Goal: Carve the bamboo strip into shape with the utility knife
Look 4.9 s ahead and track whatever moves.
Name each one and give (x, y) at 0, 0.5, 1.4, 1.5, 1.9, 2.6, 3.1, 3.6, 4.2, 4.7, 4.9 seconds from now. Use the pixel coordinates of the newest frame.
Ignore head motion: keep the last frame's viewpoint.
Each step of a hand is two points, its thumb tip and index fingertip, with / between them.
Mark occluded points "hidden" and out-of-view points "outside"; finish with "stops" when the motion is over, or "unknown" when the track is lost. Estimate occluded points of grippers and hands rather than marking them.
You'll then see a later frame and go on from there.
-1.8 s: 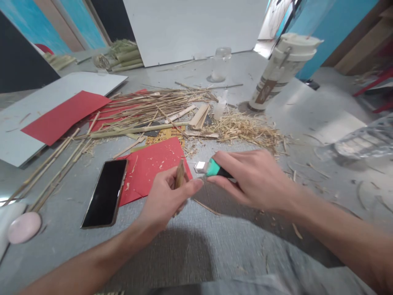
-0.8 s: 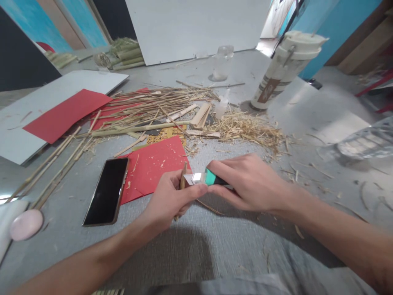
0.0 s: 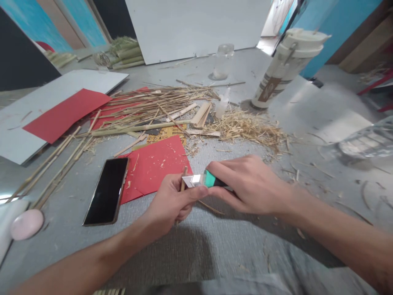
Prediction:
flat pointed bamboo strip: (182, 187) (181, 187) (181, 198) (182, 198) (184, 188) (185, 176) (180, 176) (182, 176) (182, 187) stops
green and black utility knife: (212, 180) (209, 181) (226, 154) (225, 154) (206, 181) (203, 182) (200, 185) (201, 181) stops
left hand: (211, 184)/(186, 199) (210, 189)/(184, 202) (200, 179)/(183, 205) (201, 179)/(184, 204) (214, 192)/(193, 195) (203, 176)/(186, 196) (199, 176)/(182, 198) (204, 179)/(188, 198) (207, 180)/(187, 197) (202, 177)/(185, 200) (201, 177)/(185, 202)
right hand: (204, 188)/(219, 185) (199, 191)/(212, 188) (214, 157)/(230, 162) (214, 159)/(228, 164) (202, 188)/(212, 188) (198, 189)/(207, 189) (191, 194)/(202, 192) (196, 188)/(206, 189) (197, 188)/(206, 189) (195, 188)/(204, 190) (194, 189)/(204, 191)

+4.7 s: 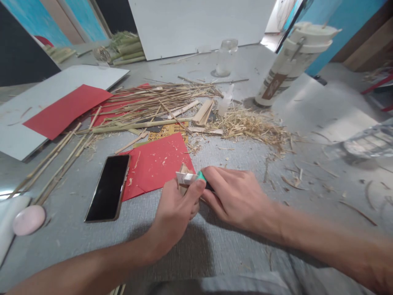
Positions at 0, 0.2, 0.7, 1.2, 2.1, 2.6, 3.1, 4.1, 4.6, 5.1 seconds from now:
flat pointed bamboo strip: (184, 187) (183, 187) (180, 182) (183, 191) (186, 196) (186, 202) (191, 188) (189, 189) stops
green and black utility knife: (203, 179) (203, 178) (204, 174) (221, 153) (218, 157) (223, 175) (223, 179) (219, 180) stops
left hand: (206, 175)/(188, 198) (205, 175)/(188, 200) (203, 171)/(186, 196) (186, 164)/(189, 191) (189, 178)/(194, 193) (197, 179)/(194, 190) (204, 192)/(202, 189) (223, 198)/(202, 194) (217, 192)/(197, 191) (218, 193)/(201, 190)
right hand: (198, 187)/(206, 189) (197, 187)/(206, 190) (198, 179)/(207, 184) (213, 155)/(225, 167) (211, 160)/(223, 171) (218, 187)/(226, 182) (218, 187)/(228, 184) (213, 191)/(224, 185) stops

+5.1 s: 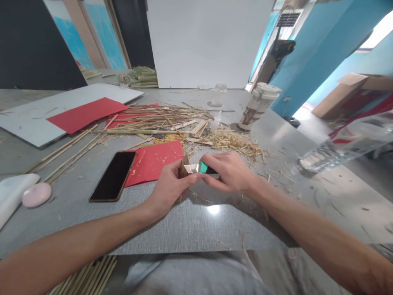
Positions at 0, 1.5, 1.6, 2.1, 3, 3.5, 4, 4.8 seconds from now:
flat pointed bamboo strip: (183, 170) (181, 168) (181, 168) (179, 167) (179, 168) (180, 169) (181, 171) (186, 185)
green and black utility knife: (206, 169) (206, 168) (205, 168) (207, 163) (204, 164) (205, 167) (205, 168) (226, 136)
left hand: (204, 174)/(192, 176) (203, 169)/(186, 178) (202, 169)/(184, 180) (199, 165)/(181, 178) (197, 163)/(181, 181) (201, 170)/(183, 178) (203, 173)/(187, 177) (205, 176)/(197, 192)
right hand: (200, 175)/(209, 174) (199, 174)/(209, 172) (198, 174)/(209, 172) (200, 169)/(209, 167) (196, 169)/(206, 168) (198, 174)/(204, 170) (199, 174)/(203, 170) (217, 134)/(220, 146)

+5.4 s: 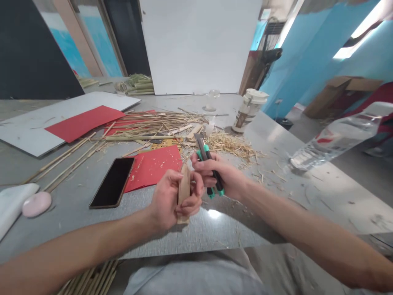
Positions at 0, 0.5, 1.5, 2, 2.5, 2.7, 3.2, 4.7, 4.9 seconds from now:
green and black utility knife: (210, 166) (203, 178) (202, 177) (202, 177) (208, 171) stops
right hand: (194, 165)/(197, 163) (190, 176)/(195, 180) (190, 176)/(198, 186) (188, 176)/(195, 182) (188, 174)/(190, 179) (189, 175)/(192, 180) (190, 173)/(193, 177) stops

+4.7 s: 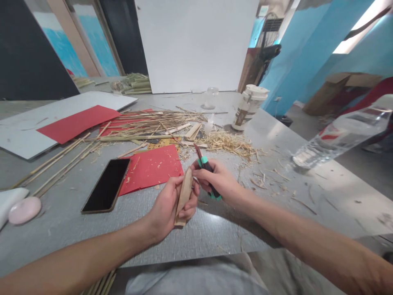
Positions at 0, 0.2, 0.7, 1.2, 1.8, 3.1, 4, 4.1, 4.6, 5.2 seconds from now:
flat pointed bamboo strip: (184, 197) (184, 198) (184, 198) (184, 198) (184, 198) (184, 197) (189, 185) (184, 182) (177, 183) (177, 186)
green and black utility knife: (208, 170) (207, 170) (208, 170) (207, 170) (207, 171) (207, 169) (208, 165) (210, 158) (198, 172) (198, 171)
left hand: (185, 178)/(196, 192) (185, 178)/(197, 193) (186, 178)/(197, 193) (186, 179)/(197, 195) (187, 179)/(197, 195) (187, 178)/(198, 193) (193, 175)/(188, 182) (186, 170)/(184, 169) (178, 171)/(182, 174) (181, 178)/(181, 177)
right hand: (191, 173)/(192, 176) (191, 173)/(192, 177) (189, 172)/(193, 178) (190, 171)/(193, 177) (189, 172)/(193, 176) (190, 171)/(194, 178) (194, 166)/(195, 167) (196, 168)/(202, 167) (189, 183)/(199, 173) (186, 181)/(199, 171)

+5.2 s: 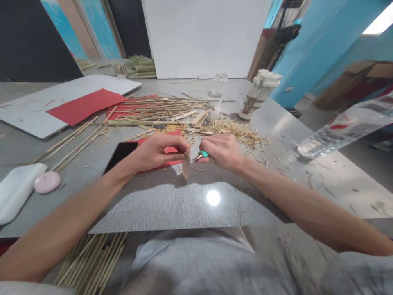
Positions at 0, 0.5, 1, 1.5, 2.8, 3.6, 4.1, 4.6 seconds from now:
green and black utility knife: (204, 154) (203, 155) (203, 156) (201, 157) (197, 161) (196, 163) (195, 164) (193, 166)
right hand: (194, 162)/(205, 155) (197, 163)/(204, 158) (195, 162)/(202, 159) (194, 163)/(202, 160) (188, 168)/(197, 163) (188, 171)/(197, 164) (186, 173)/(198, 164) (186, 176)/(195, 165)

